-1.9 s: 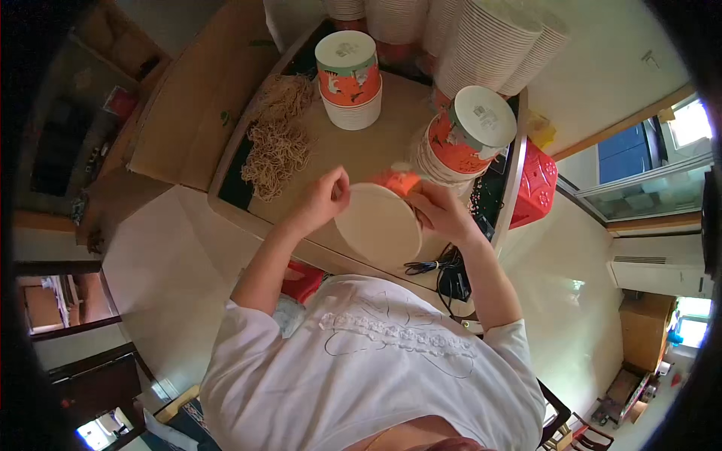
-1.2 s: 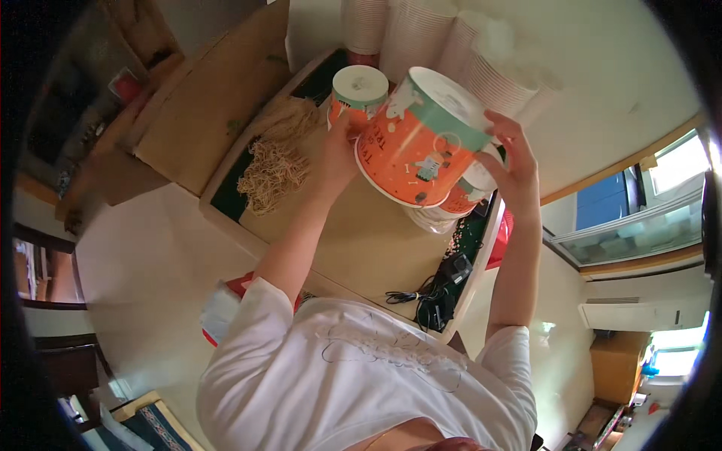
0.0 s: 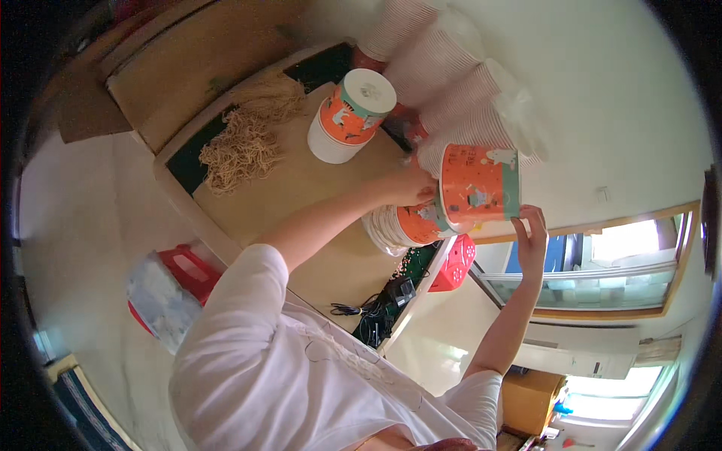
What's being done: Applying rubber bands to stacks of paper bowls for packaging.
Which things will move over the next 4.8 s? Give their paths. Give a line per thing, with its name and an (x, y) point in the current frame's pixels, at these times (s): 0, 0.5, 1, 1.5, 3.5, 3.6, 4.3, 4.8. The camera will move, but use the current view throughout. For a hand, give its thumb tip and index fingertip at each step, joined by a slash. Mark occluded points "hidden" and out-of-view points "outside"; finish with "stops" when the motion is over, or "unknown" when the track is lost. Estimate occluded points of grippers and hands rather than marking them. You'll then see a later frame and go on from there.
orange Halloween paper bucket: (478, 186) (476, 185) (518, 185) (426, 249) (382, 216) (384, 207) (468, 118) (459, 187)
left hand: (430, 202)/(429, 196) (421, 208)/(424, 205) (436, 186)/(441, 180) (485, 212)/(479, 217) (347, 167)/(345, 157) (346, 154)/(340, 145) (395, 103)/(411, 117) (410, 174)/(415, 187)
right hand: (516, 220)/(520, 214) (513, 202)/(514, 190) (547, 222)/(554, 217) (463, 275)/(461, 266) (433, 219)/(439, 218) (434, 214)/(441, 213) (484, 182)/(487, 173) (467, 225)/(469, 224)

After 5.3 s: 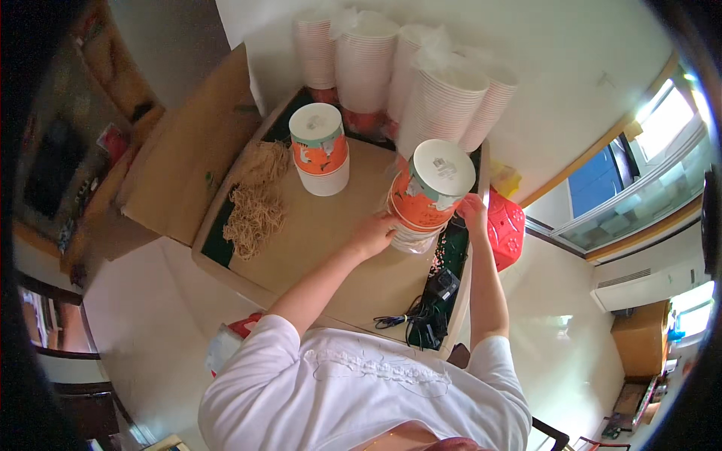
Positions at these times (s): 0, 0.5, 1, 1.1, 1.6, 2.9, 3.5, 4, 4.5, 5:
orange Halloween paper bucket: (318, 139) (318, 139) (318, 139) (318, 139) (305, 133) (353, 265) stops
orange Halloween paper bucket: hidden hidden hidden hidden (311, 178) (313, 155) (304, 98) (261, 234) (270, 258) (287, 253)
left hand: (395, 229)/(396, 222) (384, 201)/(382, 198) (359, 188)/(359, 180) (339, 157)/(336, 147) (294, 131)/(290, 125) (288, 147)/(288, 147) (260, 129)/(261, 103) (238, 246)/(245, 232) (254, 269)/(247, 248) (237, 212)/(237, 214)
right hand: (460, 201)/(458, 197) (457, 196)/(462, 178) (451, 196)/(446, 186) (456, 198)/(452, 185) (409, 263)/(402, 253) (339, 180)/(345, 174) (366, 110)/(362, 100) (299, 272)/(289, 240) (342, 308)/(334, 281) (339, 287)/(336, 271)

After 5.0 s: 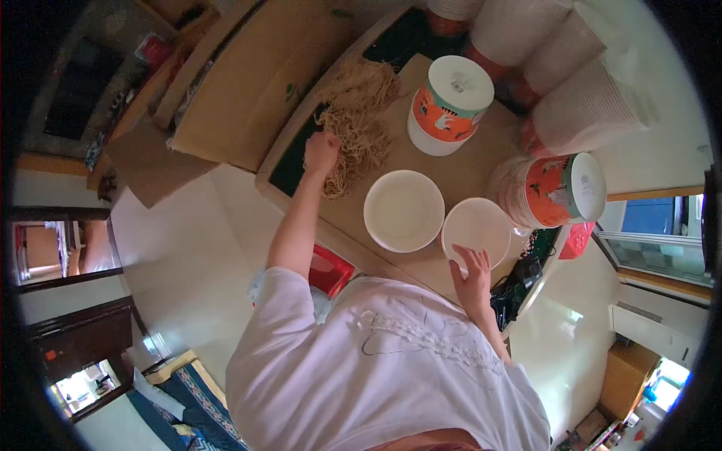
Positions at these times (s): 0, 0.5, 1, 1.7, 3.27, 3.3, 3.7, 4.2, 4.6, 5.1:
piece of tan twine: hidden (430, 211) (451, 286) (467, 272) (487, 278) (486, 277) (462, 272) (463, 271) (457, 269) (457, 281)
left hand: (334, 137)/(332, 139) (427, 212)/(428, 206) (419, 267)/(417, 264) (462, 273)/(462, 268) (476, 278)/(489, 262) (475, 274)/(489, 259) (470, 263)/(485, 247) (473, 258)/(483, 251) (474, 240)/(473, 240) (469, 239)/(471, 238)
right hand: (456, 263)/(459, 246) (460, 272)/(476, 238) (486, 299)/(485, 298) (468, 280)/(468, 278) (498, 272)/(500, 267) (496, 269)/(497, 264) (486, 257)/(487, 254) (480, 257)/(481, 254) (478, 269)/(480, 265) (508, 247)/(511, 241)

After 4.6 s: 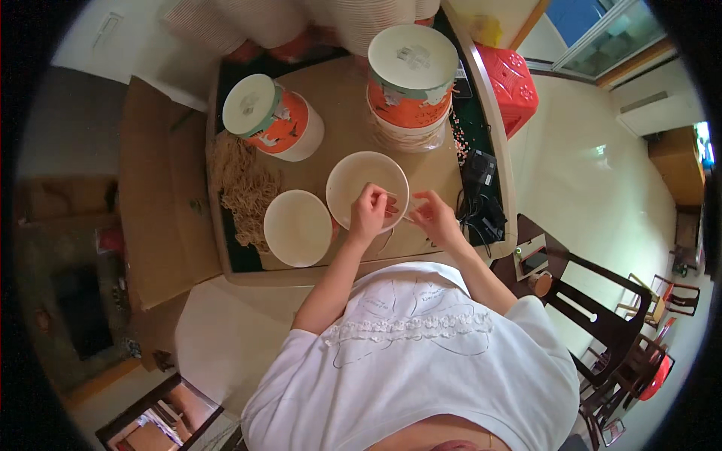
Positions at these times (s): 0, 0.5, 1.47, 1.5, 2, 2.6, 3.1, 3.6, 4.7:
piece of tan twine: (391, 230) (404, 239) (411, 206) (410, 206) (400, 198) (400, 199) (401, 207) (394, 196) (384, 203)
left hand: (385, 194)/(385, 195) (390, 193)/(393, 190) (400, 198)/(402, 200) (398, 200)/(401, 201) (393, 196)/(393, 198) (397, 200)/(394, 202) (404, 223)/(402, 216) (403, 207)/(402, 200) (383, 198)/(387, 197)
right hand: (412, 214)/(413, 208) (414, 175)/(412, 168) (389, 259)/(388, 256) (390, 250)/(387, 248) (403, 198)/(404, 193) (404, 197)/(405, 195) (399, 193)/(401, 193) (400, 193)/(399, 191) (396, 199)/(391, 192)

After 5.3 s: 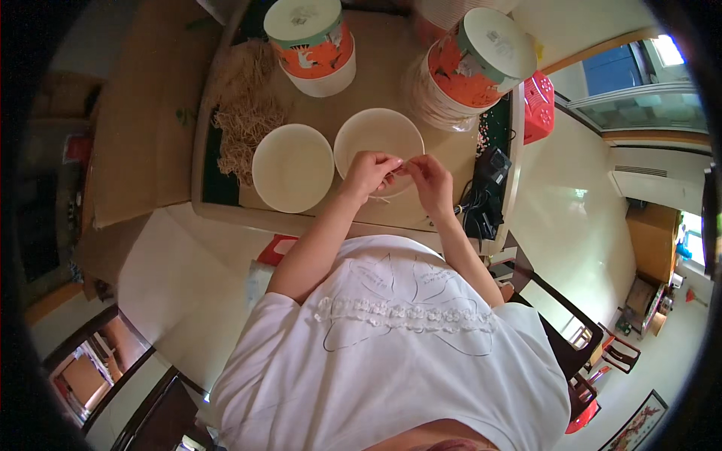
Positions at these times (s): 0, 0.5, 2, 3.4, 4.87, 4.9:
piece of tan twine: (394, 180) (395, 177) (399, 168) (399, 165) (404, 179) (404, 179)
left hand: (398, 160)/(403, 166) (397, 166)/(400, 167) (396, 159)/(396, 164) (392, 157)/(394, 162) (397, 176)/(391, 176) (395, 174)/(390, 174)
right hand: (410, 166)/(408, 166) (408, 171)/(410, 168) (406, 169)/(408, 167) (408, 169)/(409, 164) (413, 189)/(414, 184) (413, 189)/(414, 185)

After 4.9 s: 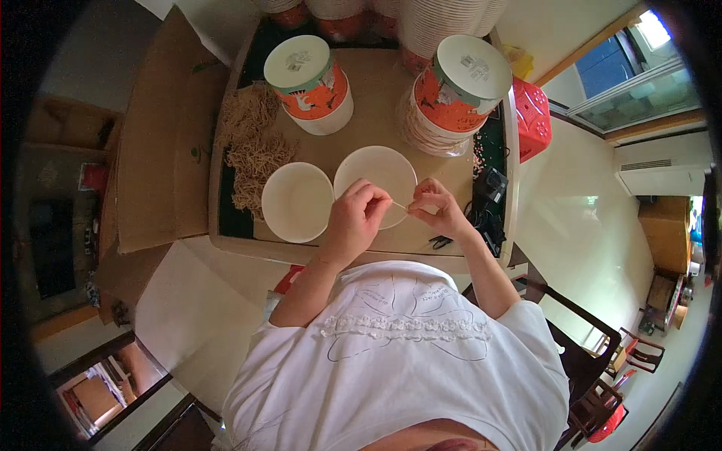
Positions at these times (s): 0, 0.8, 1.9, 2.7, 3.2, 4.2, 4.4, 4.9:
orange Halloween paper bucket: (376, 186) (407, 179) (403, 195) (403, 214) (397, 206) stops
piece of tan twine: (399, 205) (388, 198) (427, 181) (450, 201) (434, 218) (438, 195) (439, 198) (384, 220)
left hand: (389, 202)/(384, 202) (369, 175)/(366, 175) (419, 200)/(416, 190) (378, 247)/(376, 244) (400, 202)/(397, 202) (425, 193)/(421, 189) (428, 197)/(422, 189) (431, 199)/(426, 192)
right hand: (411, 215)/(410, 210) (406, 221)/(409, 220) (423, 187)/(412, 189) (488, 166)/(478, 161) (454, 193)/(453, 196) (442, 187)/(440, 185) stops

